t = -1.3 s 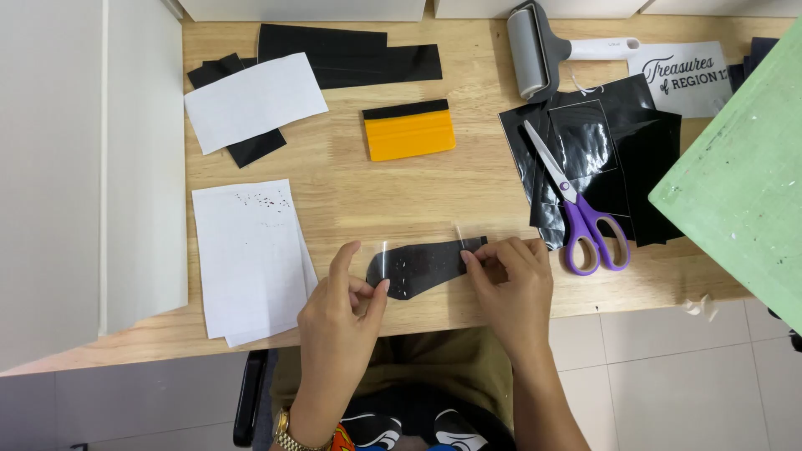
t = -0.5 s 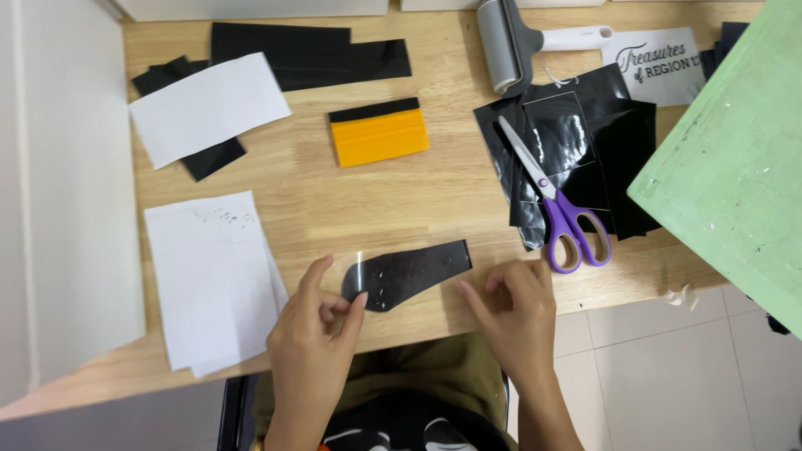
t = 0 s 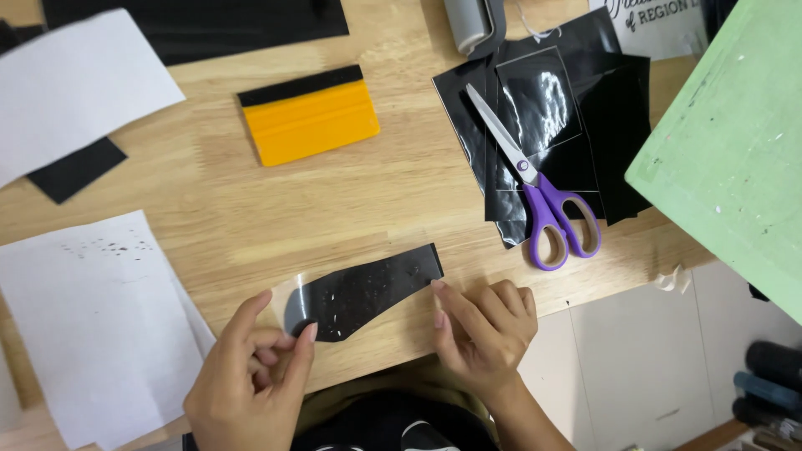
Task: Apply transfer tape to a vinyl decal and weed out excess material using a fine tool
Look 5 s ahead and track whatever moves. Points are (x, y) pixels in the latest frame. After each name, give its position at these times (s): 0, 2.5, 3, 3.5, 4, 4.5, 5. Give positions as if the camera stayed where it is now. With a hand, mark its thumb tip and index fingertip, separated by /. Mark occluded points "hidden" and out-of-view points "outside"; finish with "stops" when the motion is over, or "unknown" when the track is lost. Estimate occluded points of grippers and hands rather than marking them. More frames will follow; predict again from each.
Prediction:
black vinyl decal with clear transfer tape: (363, 291) outside outside (376, 306) (373, 294) (350, 271) (386, 272)
orange squeegee with black felt edge: (309, 116) (309, 116) (309, 116) (309, 116) (292, 122) (313, 134) (407, 160)
right hand: (443, 301)/(435, 287) outside outside (439, 299)/(451, 266) (304, 182)/(300, 97) (327, 182)/(314, 129) (349, 231)/(385, 117)

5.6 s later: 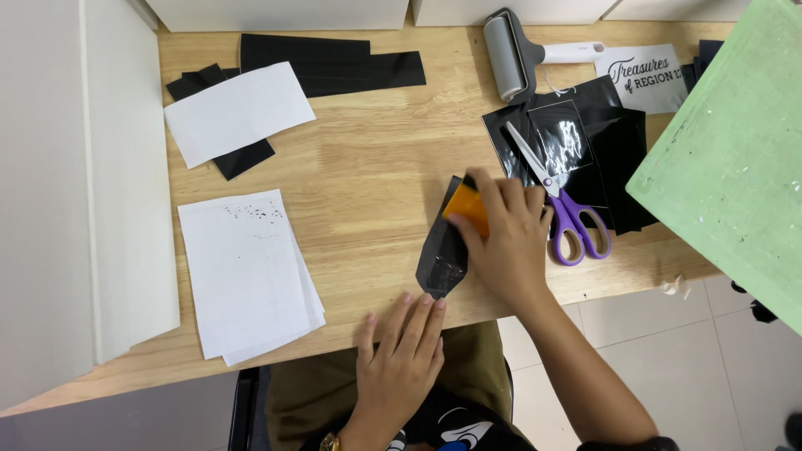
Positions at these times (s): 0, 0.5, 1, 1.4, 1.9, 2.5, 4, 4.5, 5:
black vinyl decal with clear transfer tape: (445, 244) (433, 254) (454, 172) (432, 226) (432, 227) (436, 217) (434, 206) (437, 220) (437, 222)
orange squeegee with black felt edge: (467, 205) (450, 224) (443, 215) (461, 261) (459, 263) (429, 261) (421, 242) (428, 267) (441, 271)
right hand: (448, 224)/(466, 180) (432, 242)/(445, 202) (425, 226)/(438, 184) (442, 267)/(449, 220) (442, 268)/(448, 229) (424, 268)/(417, 240) (413, 249)/(419, 220) (420, 266)/(427, 242) (430, 274)/(439, 250)

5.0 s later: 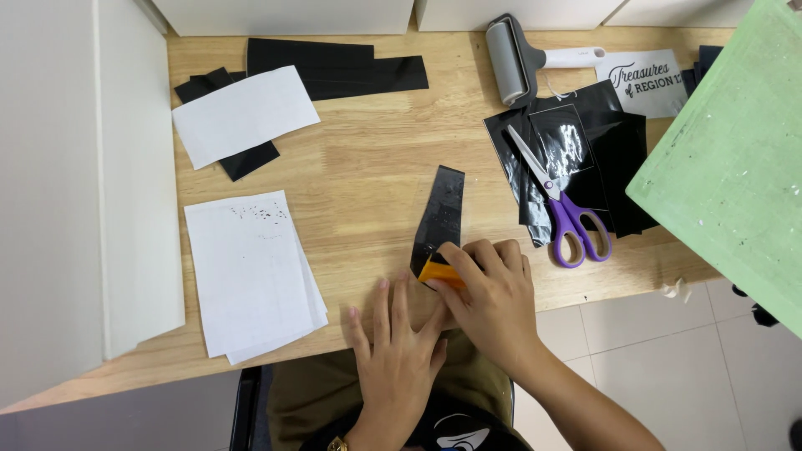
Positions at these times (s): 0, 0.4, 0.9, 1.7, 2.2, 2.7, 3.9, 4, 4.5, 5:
black vinyl decal with clear transfer tape: (440, 223) (435, 231) (439, 212) (436, 234) (435, 239) (430, 236) (439, 231) (436, 234) (436, 234) (432, 247)
orange squeegee with black felt edge: (444, 271) (450, 160) (437, 261) (436, 179) (439, 219) (454, 246) (457, 290) (459, 271) (463, 273) (428, 254)
right hand: (433, 274)/(442, 250) (444, 171)/(460, 141) (422, 249)/(430, 206) (434, 173)/(449, 133) (437, 201)/(447, 169) (441, 236)/(455, 204) (443, 280)/(454, 245) (445, 258)/(460, 226) (457, 252)/(468, 228) (436, 232)/(448, 211)

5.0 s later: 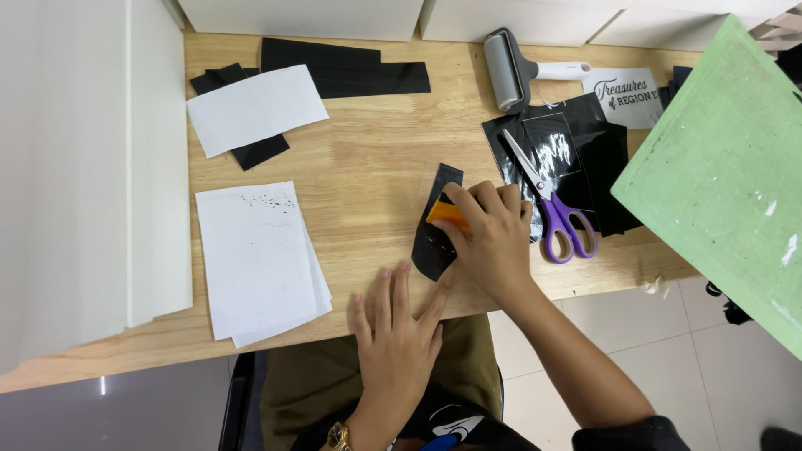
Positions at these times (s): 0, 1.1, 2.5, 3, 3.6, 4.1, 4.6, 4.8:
black vinyl decal with clear transfer tape: (435, 233) (439, 229) (443, 227) (443, 234) (501, 301) (566, 393) (503, 354) (491, 367)
orange squeegee with black felt edge: (449, 213) (528, 200) (538, 213) stops
white gridded backing paper: hidden hidden hidden hidden (499, 296) (571, 389) (516, 348) (510, 358)
left hand: (435, 321)/(449, 279) (433, 326)/(450, 285) (425, 327)/(429, 305) (426, 329)/(429, 306) (433, 356)/(436, 334) (461, 409)/(456, 347) (476, 402)/(454, 346) (493, 412)/(471, 363)
right hand: (439, 219)/(451, 199) (515, 206)/(537, 166) (439, 169)/(435, 170) (450, 166)/(449, 172) (568, 322)/(559, 325) (656, 395)/(643, 403) (536, 439)/(542, 371) (508, 431)/(515, 390)

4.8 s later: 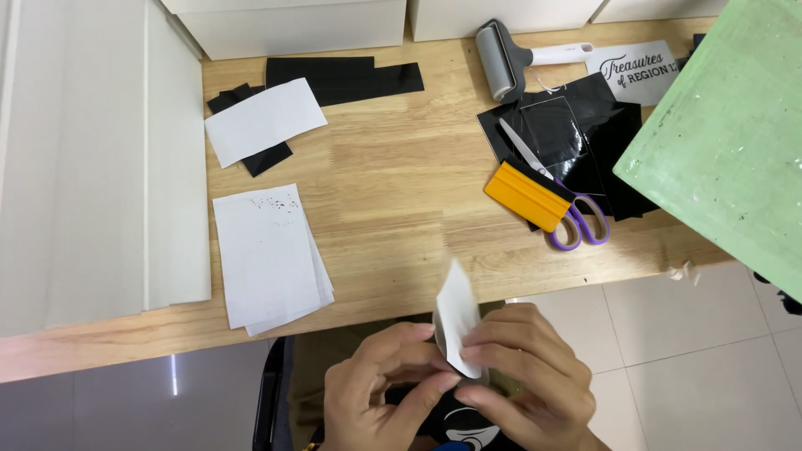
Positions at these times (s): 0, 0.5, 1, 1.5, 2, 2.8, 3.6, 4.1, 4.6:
black vinyl decal with clear transfer tape: (451, 333) (455, 348) (441, 325) (431, 316) (420, 308) (350, 282) (375, 268) (375, 263) (381, 254)
white gridded backing paper: (457, 319) (473, 347) (523, 305) (537, 298) (565, 291) (557, 242) (456, 203) stops
left hand: (452, 376)/(429, 328) (450, 367)/(425, 323) (397, 345)/(369, 298) (376, 335)/(348, 290) (350, 329)/(319, 283) (315, 324)/(291, 283) (376, 339)/(365, 302) (399, 347)/(400, 321) (388, 285)/(380, 269)
right hand: (460, 391)/(470, 354) (488, 352)/(487, 358) (570, 300)/(570, 312) (597, 296)/(597, 305) (642, 292)/(642, 301) (619, 284)/(614, 287) (388, 295)/(386, 285) (403, 272)/(392, 263) (411, 268)/(404, 265)

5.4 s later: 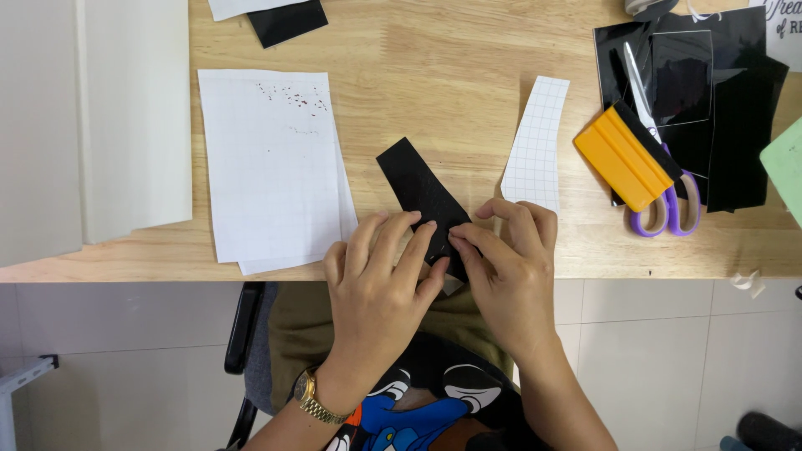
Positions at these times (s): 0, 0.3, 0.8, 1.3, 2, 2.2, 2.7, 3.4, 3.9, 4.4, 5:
black vinyl decal with clear transfer tape: (422, 200) (422, 202) (421, 201) (425, 206) (449, 196) (449, 196) (449, 196) (449, 196) (447, 199) (484, 270) (484, 286)
white gridded backing paper: (534, 147) (534, 147) (534, 147) (534, 147) (534, 147) (534, 147) (635, 298) hidden hidden hidden hidden
left hand: (437, 248)/(429, 227) (436, 249)/(427, 228) (435, 251)/(425, 228) (439, 253)/(422, 230) (452, 227)/(438, 232) (487, 229)/(488, 203) (658, 337)/(654, 334) (445, 330)/(452, 317) (428, 276)/(438, 286) (468, 336)/(476, 333) (485, 348)/(494, 340)
right hand: (459, 231)/(454, 229) (459, 235)/(453, 233) (457, 234)/(452, 230) (489, 241)/(484, 236) (596, 242)/(599, 249) (605, 257)/(606, 262) (671, 353)/(664, 350) (542, 253)/(543, 249) (512, 263)/(514, 253) (497, 359)/(519, 357) (497, 343)/(505, 339)

